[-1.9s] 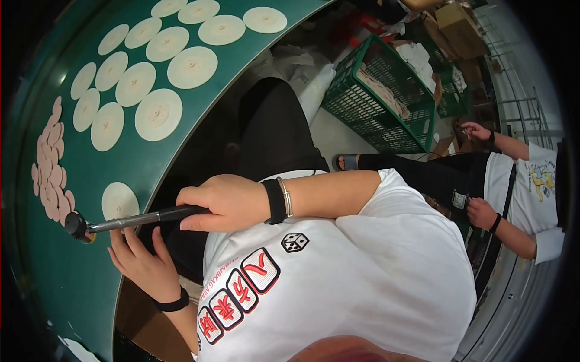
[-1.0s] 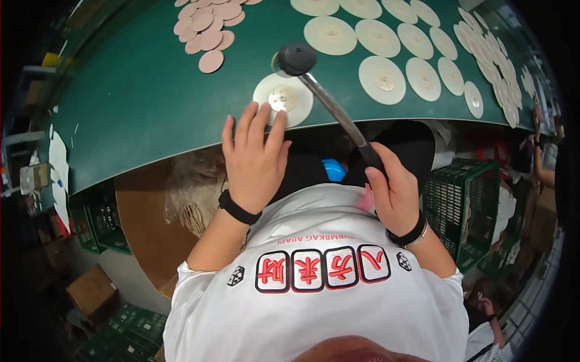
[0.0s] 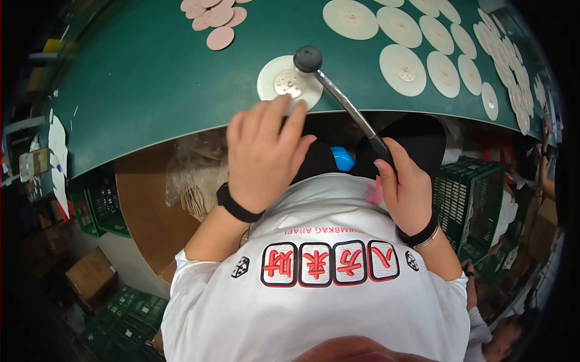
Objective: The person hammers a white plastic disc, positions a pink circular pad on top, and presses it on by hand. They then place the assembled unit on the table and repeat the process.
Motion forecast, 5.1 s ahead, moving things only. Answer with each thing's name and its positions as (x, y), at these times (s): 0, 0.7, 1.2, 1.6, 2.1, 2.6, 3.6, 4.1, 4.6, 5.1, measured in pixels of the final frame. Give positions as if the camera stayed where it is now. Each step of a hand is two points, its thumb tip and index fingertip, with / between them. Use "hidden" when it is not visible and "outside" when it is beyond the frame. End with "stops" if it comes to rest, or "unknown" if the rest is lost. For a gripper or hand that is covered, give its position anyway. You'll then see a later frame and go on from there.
rubber mallet with black grip: (349, 107) (348, 98) (364, 86) (391, 64) (385, 75) (378, 91) (326, 97) (315, 92) (356, 31) (414, 59)
white plastic disc with pink pad: (289, 84) (292, 80) (290, 71) (308, 72) (306, 71) (292, 80) (288, 81) (281, 94) (278, 111) (346, 129)
left hand: (299, 138)/(296, 102) (285, 132)/(277, 102) (321, 120)/(303, 91) (317, 111)/(309, 85) (318, 107)/(314, 81) (300, 123)/(298, 93) (293, 125)/(289, 95) (267, 110)/(266, 92) (261, 104)/(267, 94) (322, 125)/(335, 117)
right hand: (379, 164)/(384, 140) (380, 154)/(379, 134) (390, 139)/(384, 128) (407, 118)/(396, 109) (408, 129)/(400, 118) (401, 150)/(401, 122) (374, 154)/(375, 125) (343, 153)/(352, 135) (354, 130)/(366, 110) (377, 127)/(388, 112)

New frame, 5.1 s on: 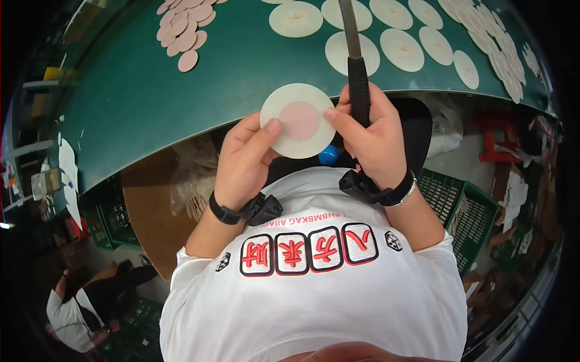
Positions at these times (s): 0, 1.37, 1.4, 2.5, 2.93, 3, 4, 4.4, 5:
rubber mallet with black grip: (353, 41) (307, 83) (304, 85) (301, 81) (293, 68) (290, 82) (261, 100) (379, 37) (526, 67)
white plastic disc with pink pad: (298, 120) (233, 83) (232, 84) (229, 80) (233, 86) (234, 86) (237, 97) (312, 104) (480, 27)
left hand: (272, 120)/(288, 111) (227, 96)/(202, 78) (228, 98)/(202, 78) (204, 83)/(191, 73) (251, 122)/(238, 100) (252, 123)/(238, 100) (231, 125)/(232, 112) (273, 91)/(281, 87) (298, 127)/(304, 107)
right hand: (327, 113)/(338, 98) (342, 133)/(336, 121) (342, 135)/(337, 123) (342, 136)/(338, 116) (335, 128)/(331, 100) (335, 132)/(330, 103) (311, 140)/(309, 118) (340, 109)/(356, 101) (489, 58)/(493, 69)

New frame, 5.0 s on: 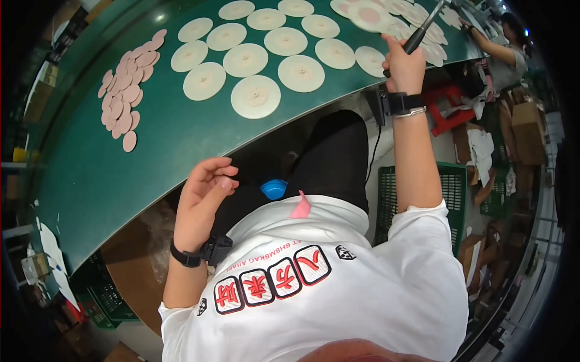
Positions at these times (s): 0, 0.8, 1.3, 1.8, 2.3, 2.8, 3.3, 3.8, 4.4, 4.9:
rubber mallet with black grip: (426, 24) (252, 105) (249, 123) (306, 112) (296, 117) (324, 99) (299, 115) (312, 113) (349, 97) (303, 120)
white plastic disc with pink pad: (256, 97) (256, 97) (256, 97) (254, 108) (253, 107) (256, 105) (254, 107) (254, 108) (259, 108) (259, 111)
left hand: (227, 180)/(229, 161) (141, 149)/(132, 145) (166, 143)/(156, 133) (259, 157)/(251, 121) (265, 159)/(256, 122) (264, 150)/(246, 115) (278, 160)/(259, 122) (265, 160)/(243, 121) (264, 159)/(246, 120) (283, 169)/(262, 128)
right hand: (387, 39)/(394, 47) (285, 152)/(286, 154) (288, 161)/(287, 155) (339, 160)/(336, 143) (336, 158)/(332, 134) (339, 155)/(336, 132) (334, 154)/(330, 132) (338, 162)/(335, 139) (350, 159)/(348, 135) (338, 160)/(334, 137)

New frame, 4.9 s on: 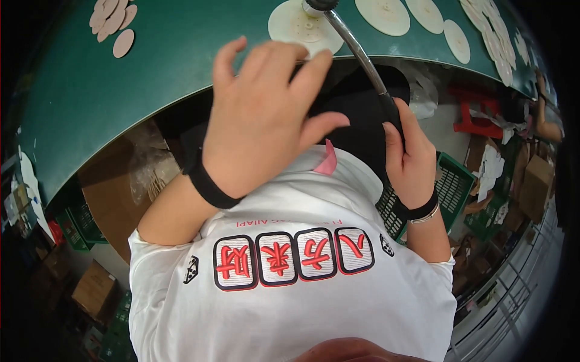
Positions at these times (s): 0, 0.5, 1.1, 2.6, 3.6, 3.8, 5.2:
rubber mallet with black grip: (364, 62) (416, 70) (403, 74) (525, 71) outside outside (390, 54)
white plastic disc with pink pad: (306, 28) (305, 25) (286, 39) (493, 26) hidden hidden hidden
white plastic disc with pink pad: (457, 41) (457, 41) (457, 41) (457, 41) (402, 33) (369, 27) (362, 20)
white plastic disc: (425, 13) (425, 13) (425, 13) (425, 13) (288, 12) (255, 21) (248, 23)
white plastic disc: (382, 11) (382, 11) (382, 11) (382, 11) (216, 37) (196, 68) (183, 64)
left hand: (324, 113)/(315, 50) (296, 92)/(292, 39) (282, 71)/(296, 42) (364, 113)/(361, 100) (250, 97)/(269, 34) (211, 99)/(225, 36) (355, 96)/(359, 40)
right hand: (388, 127)/(395, 99) (399, 140)/(409, 112) (388, 148)/(392, 137) (490, 56)/(491, 63) (387, 49)/(409, 34) (357, 43)/(377, 22) (409, 119)/(416, 87)

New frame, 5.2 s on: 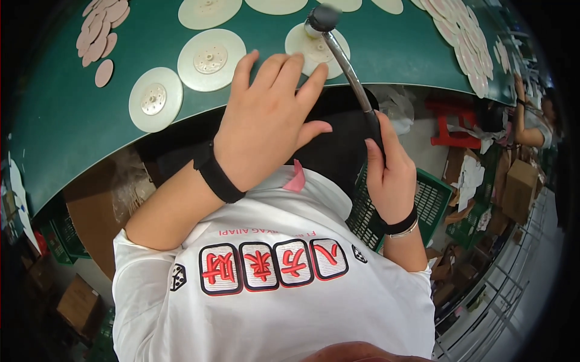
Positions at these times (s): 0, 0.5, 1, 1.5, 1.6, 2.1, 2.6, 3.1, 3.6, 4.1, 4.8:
rubber mallet with black grip: (353, 79) (361, 79) (369, 81) (363, 88) (363, 82) (370, 86) (372, 88) (413, 90) (424, 87) (396, 104) (434, 73)
white plastic disc with pink pad: (317, 50) (315, 47) (326, 54) (322, 52) (330, 53) (331, 56) (335, 58) (336, 55) (341, 56) (339, 59) (354, 102)
left hand: (314, 123)/(318, 69) (309, 111)/(305, 60) (327, 118)/(324, 58) (322, 117)/(316, 63) (331, 127)/(328, 72) (325, 114)/(315, 57) (335, 133)/(341, 79) (323, 118)/(319, 62) (333, 104)/(337, 57) (331, 101)/(335, 63) (334, 80)/(331, 80)
right hand: (371, 142)/(378, 110) (375, 143)/(383, 115) (378, 141)/(386, 114) (375, 147)/(386, 121) (374, 143)/(382, 117) (378, 145)/(388, 119) (381, 144)/(387, 118) (386, 145)/(396, 120) (392, 143)/(404, 119) (383, 158)/(394, 133) (386, 120)/(395, 113)

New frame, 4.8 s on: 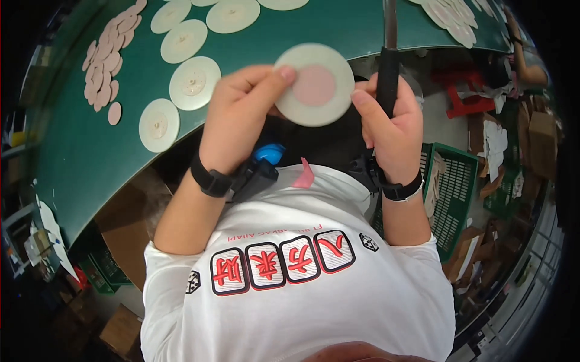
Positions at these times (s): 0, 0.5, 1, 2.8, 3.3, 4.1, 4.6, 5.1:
rubber mallet with black grip: (390, 32) (387, 29) (475, 19) (323, 50) (299, 67) (303, 70) stops
white plastic disc with pink pad: (314, 85) (316, 99) outside hidden hidden hidden hidden hidden
white plastic disc: (195, 83) (195, 83) (196, 78) (234, 68) (240, 66) (242, 72) (248, 69) (247, 68)
left hand: (290, 72)/(295, 73) (293, 85)/(307, 89) (234, 114)/(217, 84) (242, 124)/(227, 78) (267, 127)/(256, 80) (268, 135)/(255, 86) (246, 121)/(231, 75) (272, 124)/(257, 74)
right hand: (359, 94)/(368, 85) (348, 99)/(358, 88) (433, 28)/(437, 35) (346, 123)/(351, 98) (334, 116)/(335, 96) (333, 119)/(334, 101) (348, 115)/(350, 92) (336, 117)/(339, 96)

